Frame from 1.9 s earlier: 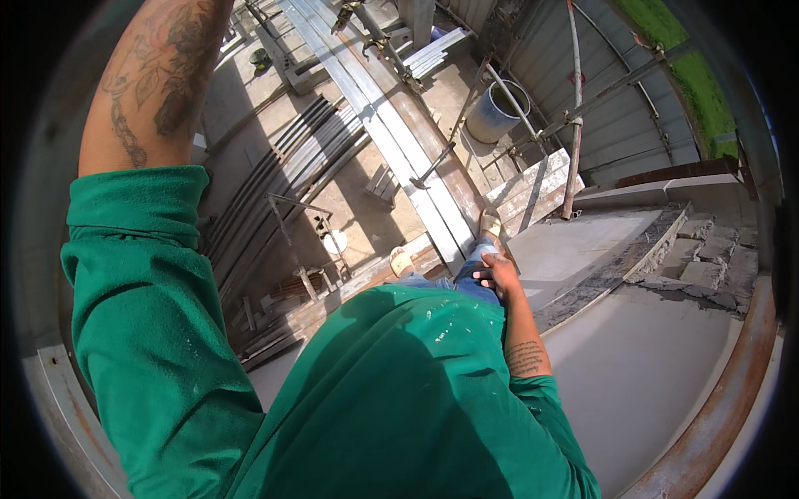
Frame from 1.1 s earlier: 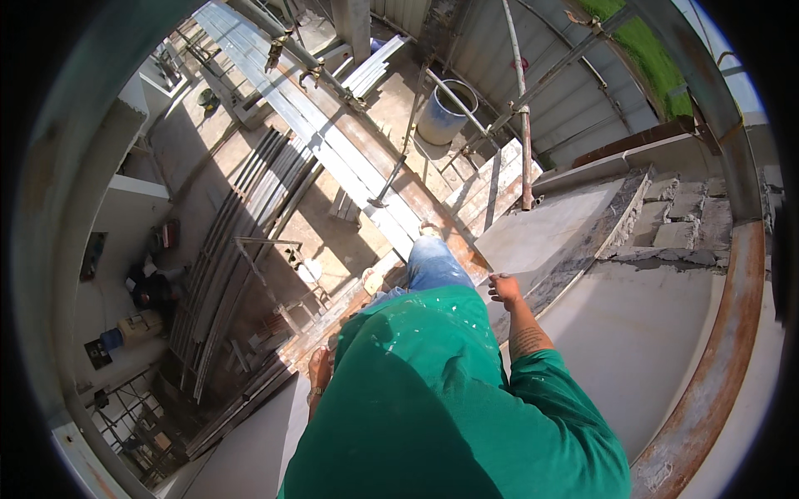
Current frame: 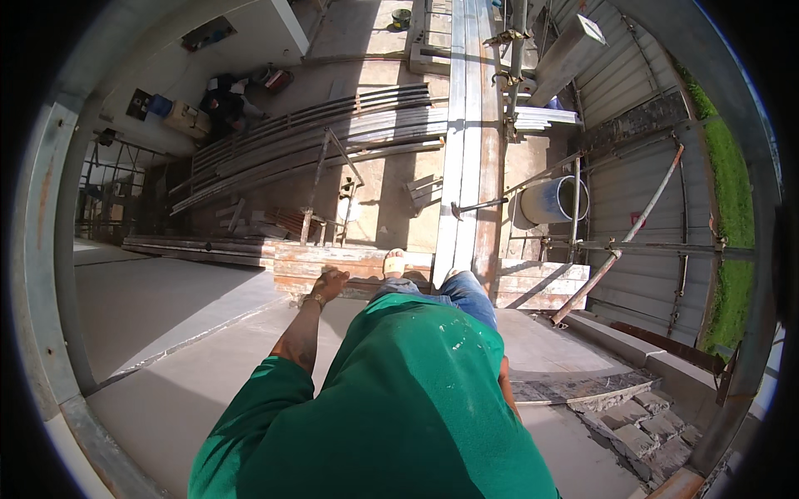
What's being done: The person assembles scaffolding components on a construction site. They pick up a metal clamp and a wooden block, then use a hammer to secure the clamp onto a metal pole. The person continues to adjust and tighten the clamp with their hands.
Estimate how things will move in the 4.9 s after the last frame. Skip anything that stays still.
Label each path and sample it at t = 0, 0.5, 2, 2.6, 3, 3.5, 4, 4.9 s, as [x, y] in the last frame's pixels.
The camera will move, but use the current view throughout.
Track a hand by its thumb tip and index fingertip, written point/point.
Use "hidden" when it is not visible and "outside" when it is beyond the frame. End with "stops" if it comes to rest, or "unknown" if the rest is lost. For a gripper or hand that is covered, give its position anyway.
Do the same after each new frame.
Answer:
left hand: [352, 271]/[348, 277] [356, 331]/[358, 336] [207, 262]/[228, 165] [247, 213]/[247, 167] [333, 118]/[337, 82] [431, 188]/[437, 147] [319, 244]/[304, 230] [287, 287]/[283, 288]
right hand: [489, 347]/[489, 346] [552, 279]/[551, 281] [477, 262]/[479, 266] [430, 282]/[435, 285] [452, 306]/[453, 312] [538, 390]/[529, 399] [521, 300]/[518, 309] [485, 240]/[488, 243]

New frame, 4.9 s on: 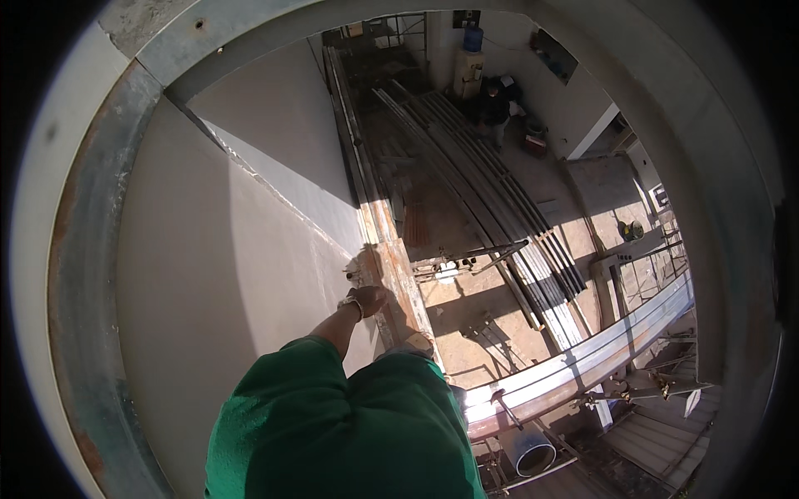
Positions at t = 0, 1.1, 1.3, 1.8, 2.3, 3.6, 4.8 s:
left hand: [381, 307]/[375, 298] [322, 417]/[306, 424] [337, 413]/[318, 417] [327, 371]/[297, 373] [339, 362]/[322, 356] [297, 284]/[285, 260] [314, 219]/[310, 200]
right hand: [499, 447]/[496, 449] [519, 415]/[516, 415] [506, 419]/[505, 418] [505, 412]/[502, 416] [487, 398]/[488, 395] [494, 332]/[490, 338] [452, 349]/[447, 353]

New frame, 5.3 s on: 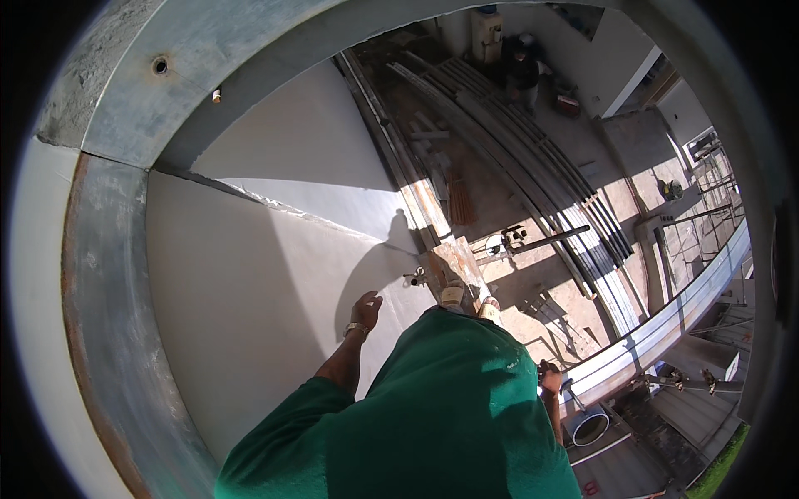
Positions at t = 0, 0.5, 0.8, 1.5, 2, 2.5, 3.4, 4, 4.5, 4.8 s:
left hand: [381, 297]/[376, 291] [310, 207]/[305, 210] [299, 205]/[298, 205] [293, 199]/[282, 197] [343, 254]/[341, 255] [286, 196]/[276, 194] [268, 182]/[262, 193] [261, 174]/[256, 185] [458, 246]/[453, 237] [637, 379]/[652, 366]
right hand: [543, 360]/[539, 363] [524, 393]/[525, 391] [515, 409]/[514, 409] [504, 417]/[506, 411] [523, 415]/[522, 413] [546, 414]/[547, 413] [540, 421]/[538, 421] [505, 426]/[498, 427] [471, 429]/[463, 428] [459, 434]/[451, 432]

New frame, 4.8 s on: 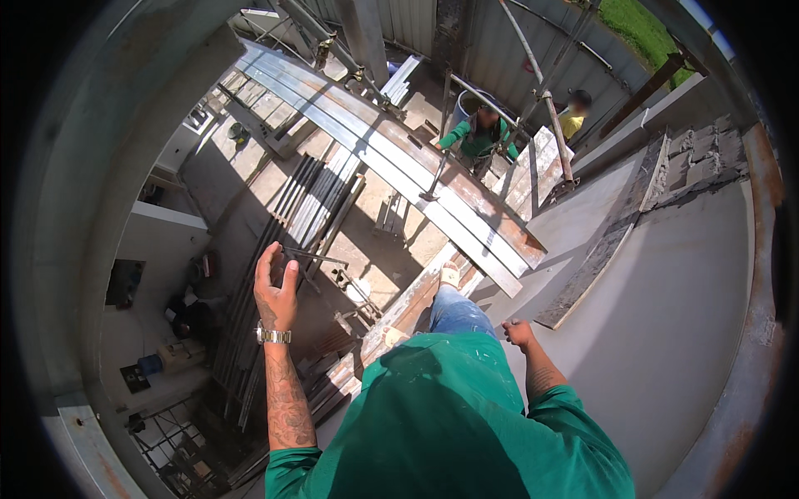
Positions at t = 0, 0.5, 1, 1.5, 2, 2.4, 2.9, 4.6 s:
rusty U-head screw jack: [424, 135] [424, 135] [424, 135] [424, 135] [424, 135] [424, 135] [424, 135] [427, 116]
left hand: [293, 264]/[277, 246] [241, 15]/outside outside [478, 42]/[477, 34] [413, 157]/[389, 151] [412, 187]/[385, 174] [396, 134]/[377, 131] [389, 127]/[387, 133]
right hand: [502, 322]/[504, 330] [516, 289]/[515, 297] [517, 297]/[511, 306] [525, 276]/[519, 286] [524, 189]/[519, 198] [490, 231]/[490, 240] [440, 148]/[443, 151] [445, 120]/[445, 124]

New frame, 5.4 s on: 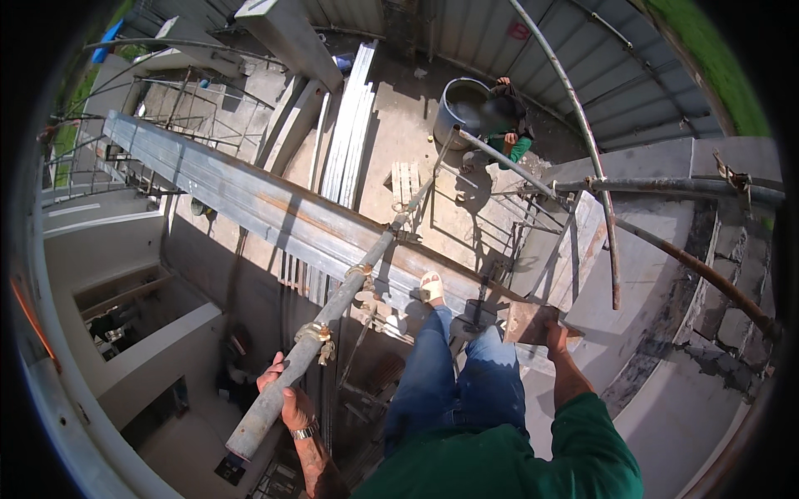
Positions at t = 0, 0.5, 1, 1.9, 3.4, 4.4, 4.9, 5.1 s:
rusty U-head screw jack: [527, 324] [518, 315] [508, 319] [470, 388] [708, 413] [573, 306] [648, 302] [619, 287]
left hand: [291, 394]/[270, 367] [345, 279]/[307, 255] [425, 173]/[399, 143] [546, 131]/[522, 98] [452, 236]/[478, 200] [573, 247]/[574, 278] [554, 154]/[554, 213] [591, 170]/[593, 223]
right hand: [546, 323]/[543, 323] [536, 319]/[531, 319] [521, 331]/[516, 329] [468, 398]/[468, 391] unknown

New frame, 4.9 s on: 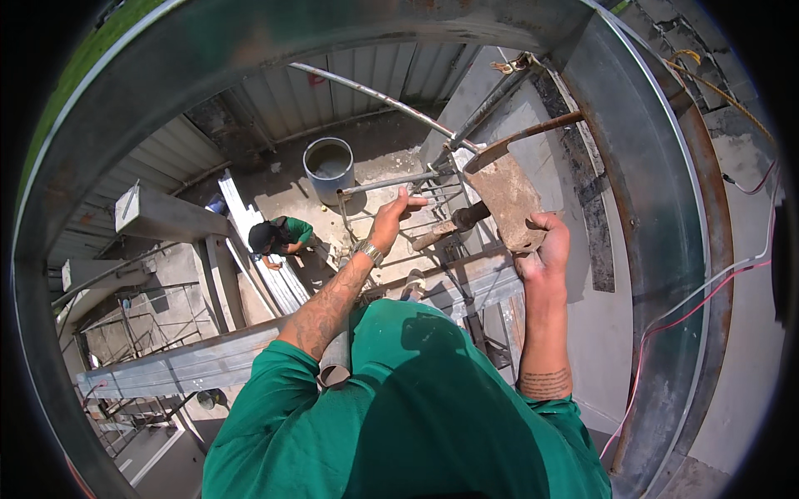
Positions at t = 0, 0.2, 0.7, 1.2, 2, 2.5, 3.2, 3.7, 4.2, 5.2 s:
rusty U-head screw jack: [489, 208] [470, 218] [477, 229] [455, 248] [447, 241] [453, 246] [448, 268] [499, 239] [482, 233] [322, 201]
left hand: [403, 188]/[428, 208] [424, 178]/[449, 194] [460, 182]/[485, 198] [461, 175]/[467, 190] [460, 185]/[463, 194] [465, 197]/[475, 202] [476, 208]/[491, 226] [433, 232]/[445, 212] [442, 255]/[424, 248] [320, 239]/[315, 241]
right hand: [536, 212]/[524, 203] [517, 211]/[501, 200] [525, 225]/[506, 206] [496, 224]/[496, 214] [479, 223]/[474, 212] [483, 230]/[479, 226] [483, 237]/[479, 230] [538, 228]/[527, 231] [556, 237]/[541, 233] [430, 326]/[404, 316]

